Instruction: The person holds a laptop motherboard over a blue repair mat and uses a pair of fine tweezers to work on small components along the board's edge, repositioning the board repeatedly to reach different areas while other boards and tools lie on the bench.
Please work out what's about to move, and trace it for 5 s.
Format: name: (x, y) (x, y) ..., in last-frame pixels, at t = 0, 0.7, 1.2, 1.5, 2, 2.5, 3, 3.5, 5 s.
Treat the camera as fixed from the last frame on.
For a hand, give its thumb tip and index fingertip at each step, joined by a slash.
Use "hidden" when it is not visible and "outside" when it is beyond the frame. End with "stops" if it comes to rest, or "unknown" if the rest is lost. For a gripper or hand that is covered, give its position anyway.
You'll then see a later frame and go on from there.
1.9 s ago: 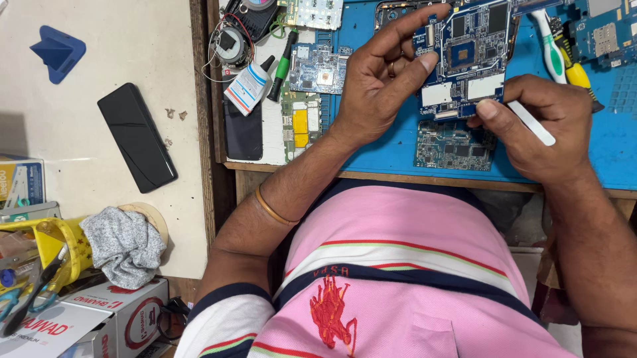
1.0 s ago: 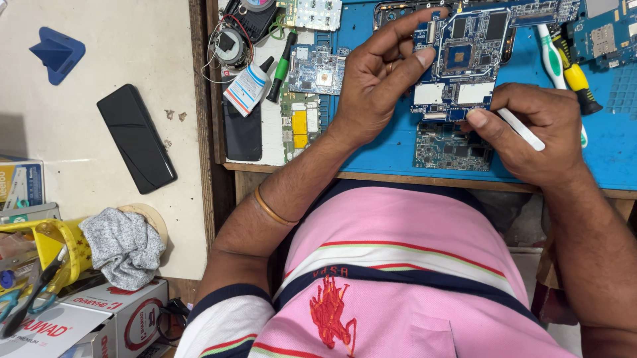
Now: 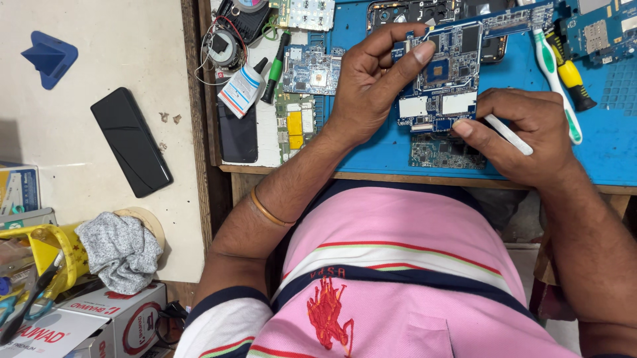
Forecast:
blue L-shaped motherboard: (442, 73) (441, 77) (446, 68) (447, 70) (447, 73) (453, 78) (455, 82) (452, 83) (449, 94)
metal tweezers: (506, 133) (539, 92) (538, 95) (544, 98) (530, 108) (525, 114) (532, 103) (531, 100) (535, 90)
left hand: (421, 58)/(429, 41) (422, 63)/(434, 42) (423, 61)/(427, 36) (425, 63)/(431, 40) (430, 69)/(431, 47) (435, 75)/(432, 56) (434, 79)/(431, 59) (431, 78)/(427, 61) (435, 84)/(434, 66)
right hand: (458, 126)/(463, 125) (527, 102)/(554, 66) (522, 114)/(551, 81) (523, 104)/(548, 78) (505, 106)/(509, 91) (496, 107)/(510, 103) (508, 103)/(517, 100) (510, 98)/(521, 93) (516, 89)/(520, 90)

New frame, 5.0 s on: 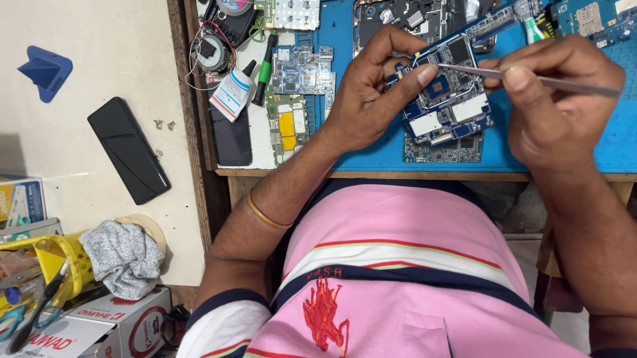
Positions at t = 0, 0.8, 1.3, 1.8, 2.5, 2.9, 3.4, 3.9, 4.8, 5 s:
metal tweezers: (530, 79) (518, 101) (519, 101) (511, 102) (524, 84) (519, 89) (544, 91) (549, 89) (530, 93) (534, 92)
right hand: (510, 78)/(515, 79) (492, 95)/(508, 89) (497, 86)/(508, 89) (491, 87)/(501, 89) (507, 72)/(514, 75) (500, 79)/(510, 79) (519, 83)/(538, 76) (525, 86)/(544, 76) (512, 89)/(526, 85) (513, 85)/(528, 81)

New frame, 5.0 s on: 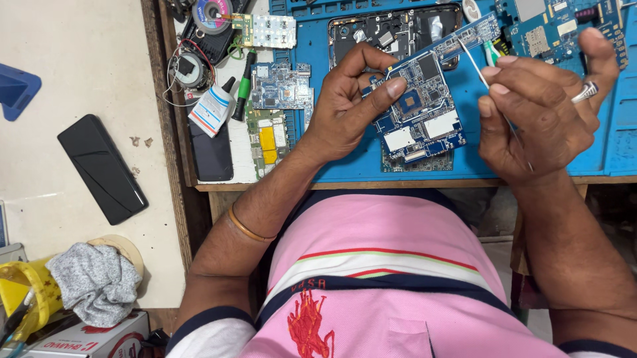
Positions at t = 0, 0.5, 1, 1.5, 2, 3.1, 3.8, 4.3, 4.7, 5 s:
blue L-shaped motherboard: (414, 101) (408, 94) (400, 91) (396, 93) (396, 92) (393, 73) (396, 88) (401, 90) (413, 87) (431, 76)
metal tweezers: (496, 104) (516, 98) (538, 92) (539, 94) (530, 100) (481, 108) (464, 129) (471, 123) (491, 115) (516, 101)
left hand: (395, 87)/(396, 72) (392, 78)/(387, 69) (388, 72)/(392, 59) (384, 71)/(392, 63) (383, 69)/(392, 57) (375, 54)/(386, 34) (369, 80)/(356, 61) (382, 88)/(367, 67) (393, 99)/(382, 59) (408, 121)/(395, 48)
right hand: (477, 98)/(490, 94) (545, 77)/(558, 72) (520, 87)/(536, 79) (527, 88)/(541, 81) (515, 90)/(529, 85) (460, 101)/(467, 99) (434, 128)/(428, 115) (432, 118)/(426, 114) (444, 101)/(438, 104) (468, 81)/(459, 83)

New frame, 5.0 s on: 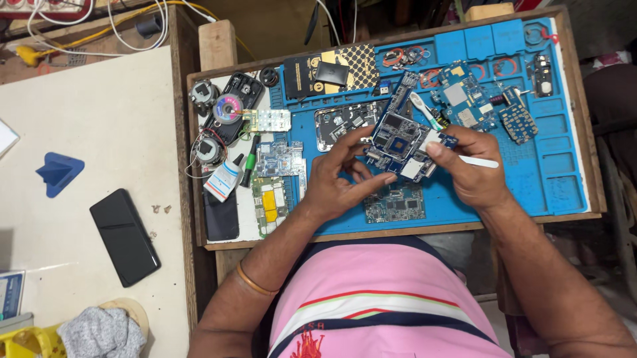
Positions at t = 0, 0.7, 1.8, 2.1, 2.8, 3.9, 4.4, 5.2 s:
blue L-shaped motherboard: (402, 145) (416, 141) (405, 128) (391, 131) (376, 151) (386, 136) (369, 140) (347, 141)
metal tweezers: (474, 161) (494, 157) (501, 160) (471, 171) (448, 146) (468, 156) (449, 161) (417, 154)
left hand: (388, 181)/(369, 126) (397, 182)/(378, 140) (385, 167)/(366, 128) (362, 147)/(362, 113) (356, 137)/(354, 119) (395, 176)/(359, 107) (381, 176)/(347, 113) (359, 172)/(328, 114)
right hand: (433, 147)/(426, 149) (449, 140)/(446, 149) (455, 137)/(451, 155) (428, 166)/(420, 169) (438, 142)/(424, 143) (432, 145)/(425, 151) (413, 154)/(412, 155) (398, 158)/(398, 132)

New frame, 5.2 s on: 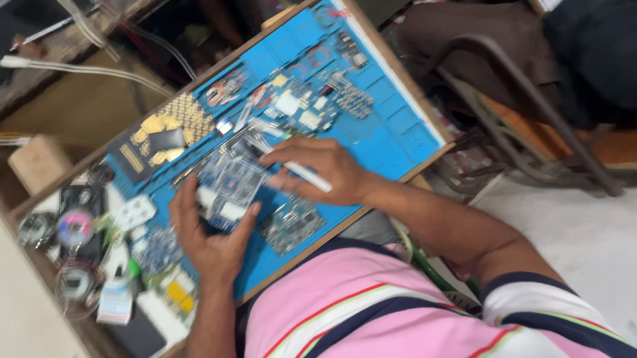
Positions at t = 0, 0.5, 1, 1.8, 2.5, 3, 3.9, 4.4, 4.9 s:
blue L-shaped motherboard: (231, 185) (248, 166) (246, 162) (249, 162) (255, 161) (257, 165) (260, 165) stops
metal tweezers: (294, 167) (317, 157) (314, 157) (334, 160) (331, 173) (330, 146) (315, 151) (320, 149) (332, 130)
left hand: (261, 206)/(196, 172) (277, 188)/(213, 160) (275, 184)/(199, 163) (276, 184)/(209, 165) (282, 186)/(214, 162) (289, 190)/(218, 165) (288, 190)/(222, 164) (291, 196)/(220, 167) (295, 191)/(229, 162)
right hand: (279, 180)/(265, 158) (313, 160)/(300, 147) (304, 161)/(299, 149) (314, 163)/(317, 158) (315, 180)/(320, 177) (319, 154)/(316, 144) (306, 154)/(303, 142) (309, 150)/(306, 142) (325, 133)/(320, 125)

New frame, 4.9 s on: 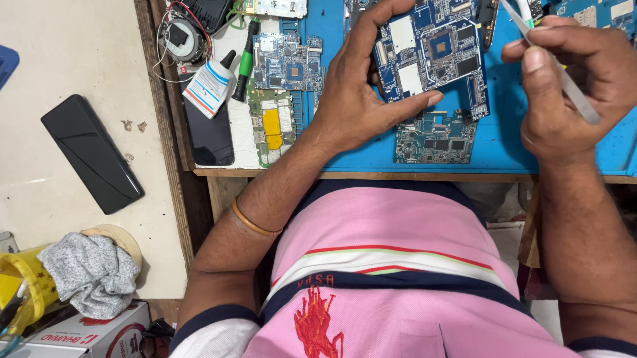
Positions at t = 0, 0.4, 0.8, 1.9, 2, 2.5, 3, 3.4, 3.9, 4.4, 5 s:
blue L-shaped motherboard: (435, 48) (440, 52) (433, 55) (462, 41) (467, 48) (470, 52) (472, 55) (472, 47) (463, 39) (457, 44) (453, 32)
metal tweezers: (549, 60) (527, 75) (528, 69) (499, 82) (495, 96) (492, 93) (489, 97) (542, 75) (585, 90) (556, 101) (555, 92)
left hand: (438, 103)/(406, 15) (439, 105)/(414, 9) (435, 105)/(416, 9) (417, 68)/(417, 10) (419, 69)/(422, 14) (419, 67)/(426, 16) (415, 66)/(426, 16) (403, 57)/(410, 13) (394, 48)/(400, 5) (398, 49)/(394, 4) (396, 43)/outside
right hand: (536, 57)/(542, 42) (507, 66)/(514, 53) (506, 63)/(513, 50) (484, 85)/(474, 63) (479, 97)/(466, 78) (472, 92)/(469, 75) (469, 91)/(471, 82) (544, 68)/(533, 52) (550, 46)/(512, 56) (501, 66)/(495, 88) (520, 63)/(514, 47)

